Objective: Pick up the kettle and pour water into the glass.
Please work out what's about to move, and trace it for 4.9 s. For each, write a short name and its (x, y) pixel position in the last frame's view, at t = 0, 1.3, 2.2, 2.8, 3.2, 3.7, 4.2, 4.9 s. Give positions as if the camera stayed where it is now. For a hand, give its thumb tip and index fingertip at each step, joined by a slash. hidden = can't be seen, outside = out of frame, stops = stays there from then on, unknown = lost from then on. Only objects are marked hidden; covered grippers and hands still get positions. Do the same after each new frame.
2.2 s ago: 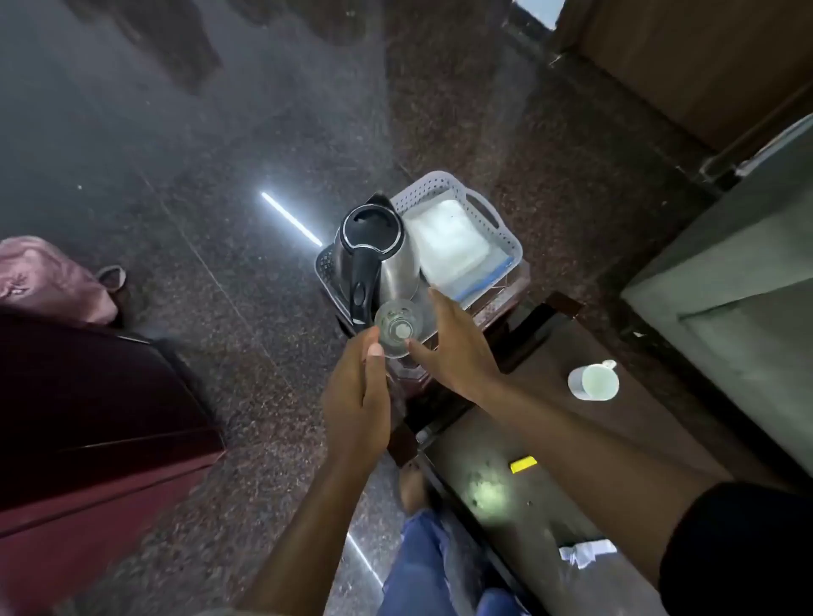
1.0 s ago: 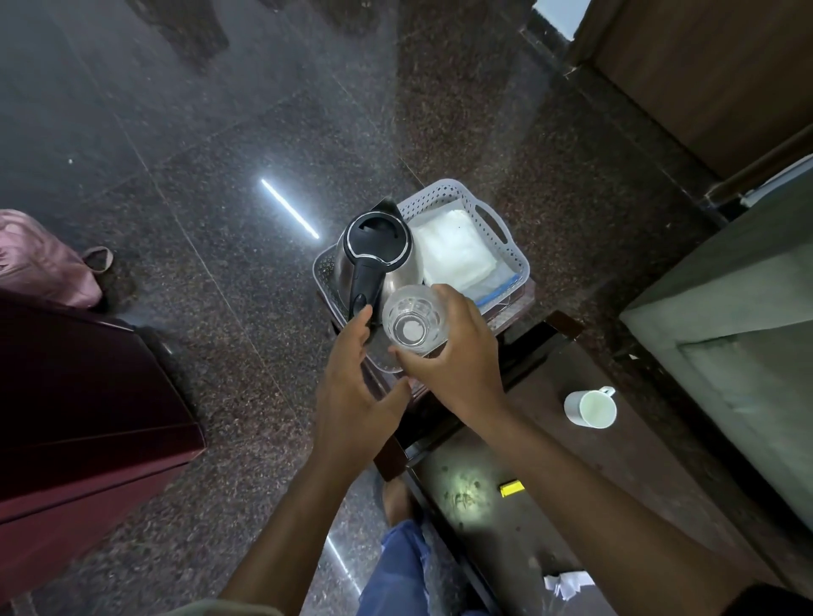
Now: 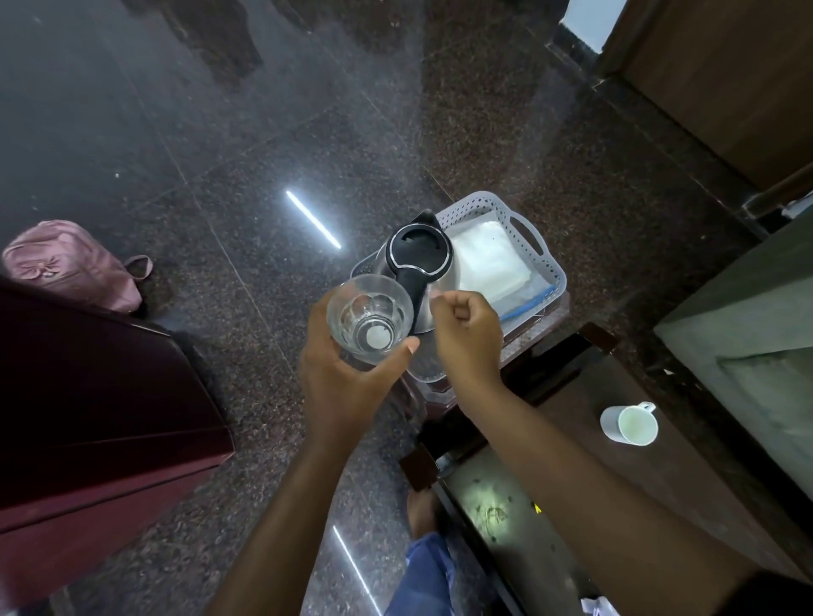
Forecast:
clear drinking glass: (371, 319) (353, 299) (592, 391) outside outside outside outside outside
steel kettle with black lid and handle: (418, 264) (415, 252) outside outside outside outside outside outside
left hand: (411, 336)/(352, 287) (392, 317)/(336, 264) (648, 457)/(576, 336) outside outside outside outside outside
right hand: (434, 292)/(434, 304) (417, 264)/(397, 315) outside outside outside outside outside outside

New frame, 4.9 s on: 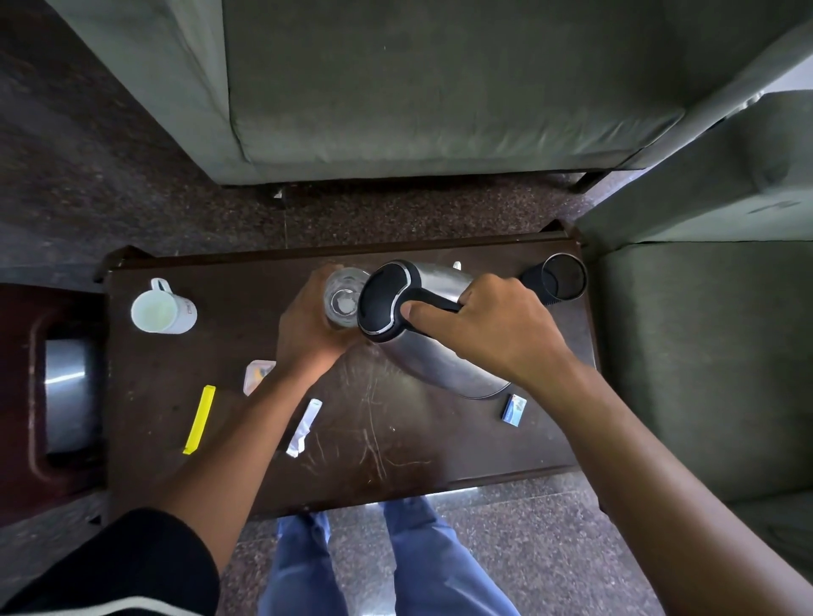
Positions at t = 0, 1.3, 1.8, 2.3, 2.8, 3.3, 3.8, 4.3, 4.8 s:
steel kettle with black lid and handle: (426, 325) (429, 332) (429, 332) (427, 335) (428, 336) (427, 339) (427, 335) (433, 320) (459, 303)
right hand: (405, 302)/(466, 340) (407, 306)/(459, 337) (409, 306)/(460, 335) (404, 310)/(458, 339) (406, 310)/(458, 342) (409, 311)/(457, 344) (418, 311)/(469, 355) (455, 325)/(500, 372) (496, 326)/(516, 388)

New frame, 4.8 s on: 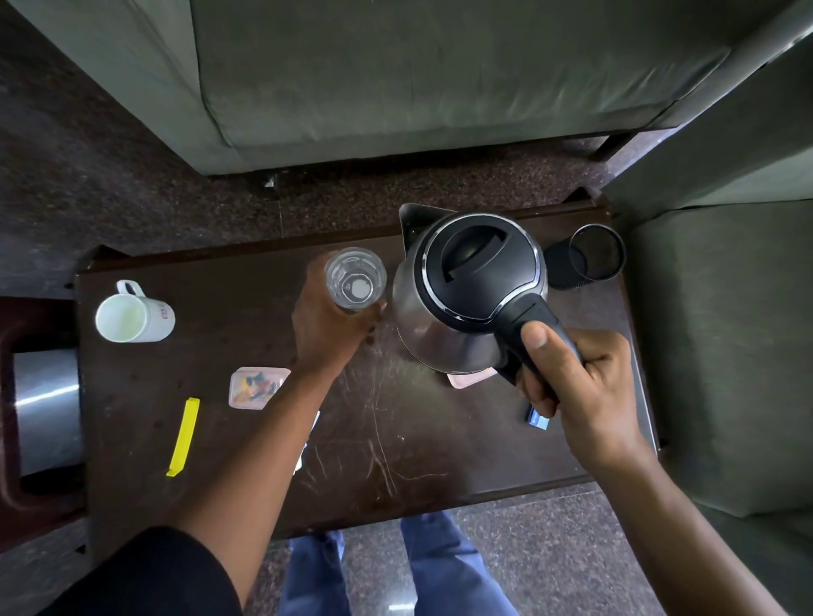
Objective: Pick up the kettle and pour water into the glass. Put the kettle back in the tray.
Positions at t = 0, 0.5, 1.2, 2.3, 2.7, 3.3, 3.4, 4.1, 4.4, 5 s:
clear drinking glass: (356, 281) (357, 286) (355, 287) (408, 273) (427, 267) stops
steel kettle with black lid and handle: (470, 291) (476, 285) (469, 283) (253, 247) (66, 293) outside outside outside outside outside
left hand: (389, 299)/(343, 255) (386, 307)/(345, 262) (387, 304)/(343, 262) (143, 343)/(92, 270) outside outside outside outside outside outside
right hand: (524, 320)/(551, 398) (528, 316)/(552, 395) (520, 305)/(538, 388) (133, 287)/(283, 365) outside outside outside outside outside outside

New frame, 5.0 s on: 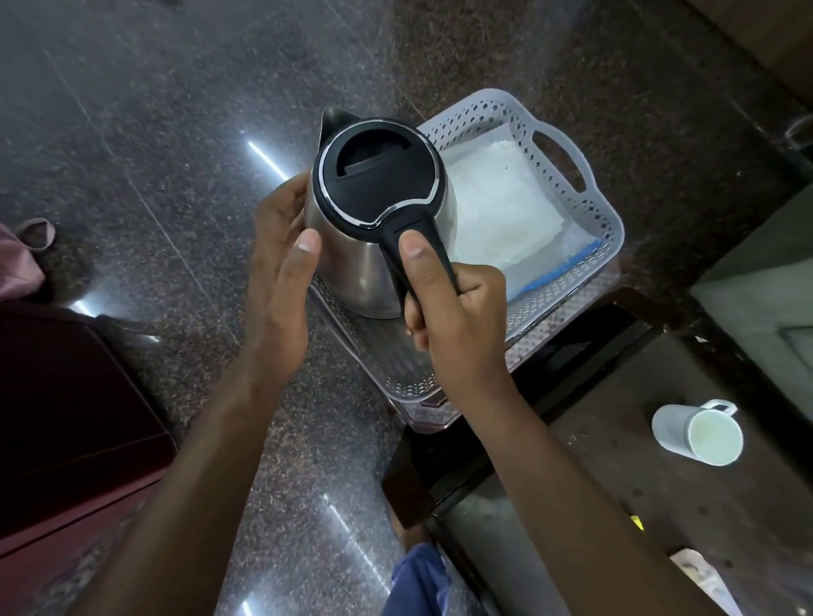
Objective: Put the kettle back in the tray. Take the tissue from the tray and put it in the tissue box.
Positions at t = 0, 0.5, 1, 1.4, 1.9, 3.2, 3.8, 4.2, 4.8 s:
steel kettle with black lid and handle: (380, 213) (361, 225) (361, 225) (361, 225) (361, 225) (361, 225) (361, 225) hidden hidden
clear zip bag with blue seal: (512, 213) (512, 213) (512, 213) (511, 214) (544, 204) outside outside outside outside
stack of white tissues: (502, 206) (502, 206) (502, 206) (502, 206) (515, 197) outside outside outside outside
left hand: (313, 225)/(314, 185) (398, 132)/(368, 54) (574, 316)/(552, 251) (532, 331)/(489, 285) (530, 316)/(514, 262) (632, 314)/(639, 312) outside outside outside
right hand: (411, 240)/(415, 325) (476, 241)/(479, 284) (531, 286)/(526, 277) (536, 278)/(521, 263) (543, 245)/(539, 239) outside outside outside outside

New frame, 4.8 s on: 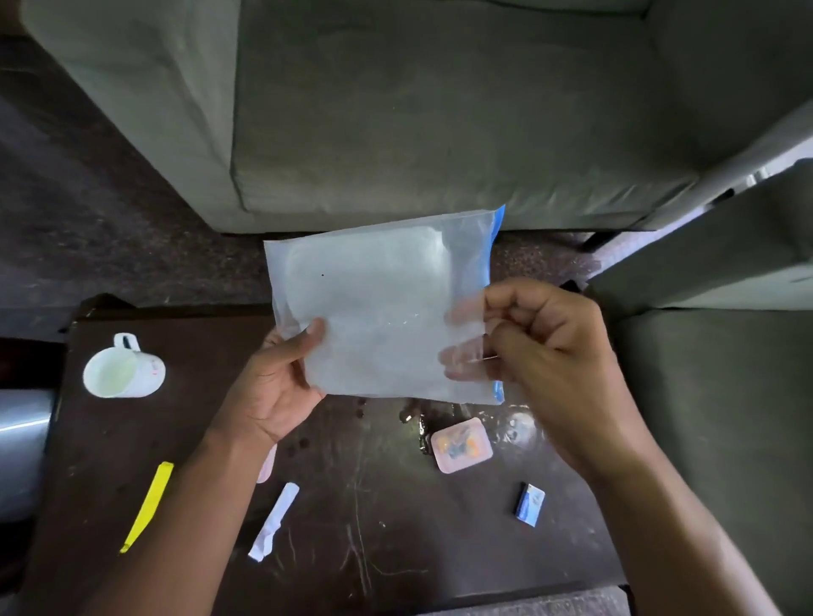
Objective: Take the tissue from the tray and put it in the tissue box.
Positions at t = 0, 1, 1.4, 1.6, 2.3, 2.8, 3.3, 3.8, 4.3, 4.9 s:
clear zip bag with blue seal: (387, 309) (476, 334) (481, 341) (480, 343) (455, 319) (495, 321) (499, 328) (486, 328) (490, 330) (508, 352)
stack of white tissues: (371, 309) (439, 331) (446, 337) (447, 341) (608, 354) (649, 362) (617, 358) (586, 345) (584, 340) (611, 346)
left hand: (319, 326)/(335, 287) (383, 329)/(407, 300) (405, 337)/(425, 309) (404, 337)/(425, 311) (394, 328)/(407, 300) (416, 326)/(446, 312) (417, 332)/(449, 313) (413, 337)/(435, 315) stops
right hand: (498, 337)/(463, 320) (478, 358)/(483, 341) (479, 359)/(478, 330) (499, 353)/(492, 324) (630, 373)/(633, 353) (703, 395)/(673, 355) (666, 371)/(634, 341) (617, 344)/(600, 322) (607, 349)/(608, 315) (564, 323)/(536, 326)

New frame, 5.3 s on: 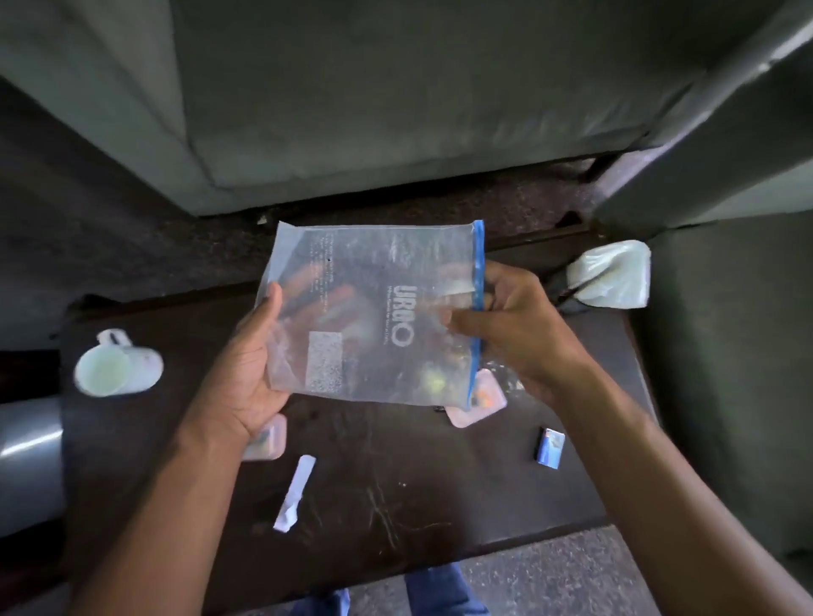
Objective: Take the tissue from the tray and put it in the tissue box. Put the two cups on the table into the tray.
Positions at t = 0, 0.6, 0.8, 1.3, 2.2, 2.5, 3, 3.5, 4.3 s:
clear zip bag with blue seal: (375, 314) outside outside outside outside outside outside outside hidden
left hand: (269, 285)/(315, 272) outside outside outside outside outside outside outside (249, 339)/(252, 299)
right hand: (445, 322)/(438, 290) (77, 353)/(57, 321) outside outside outside outside outside outside (373, 290)/(380, 257)

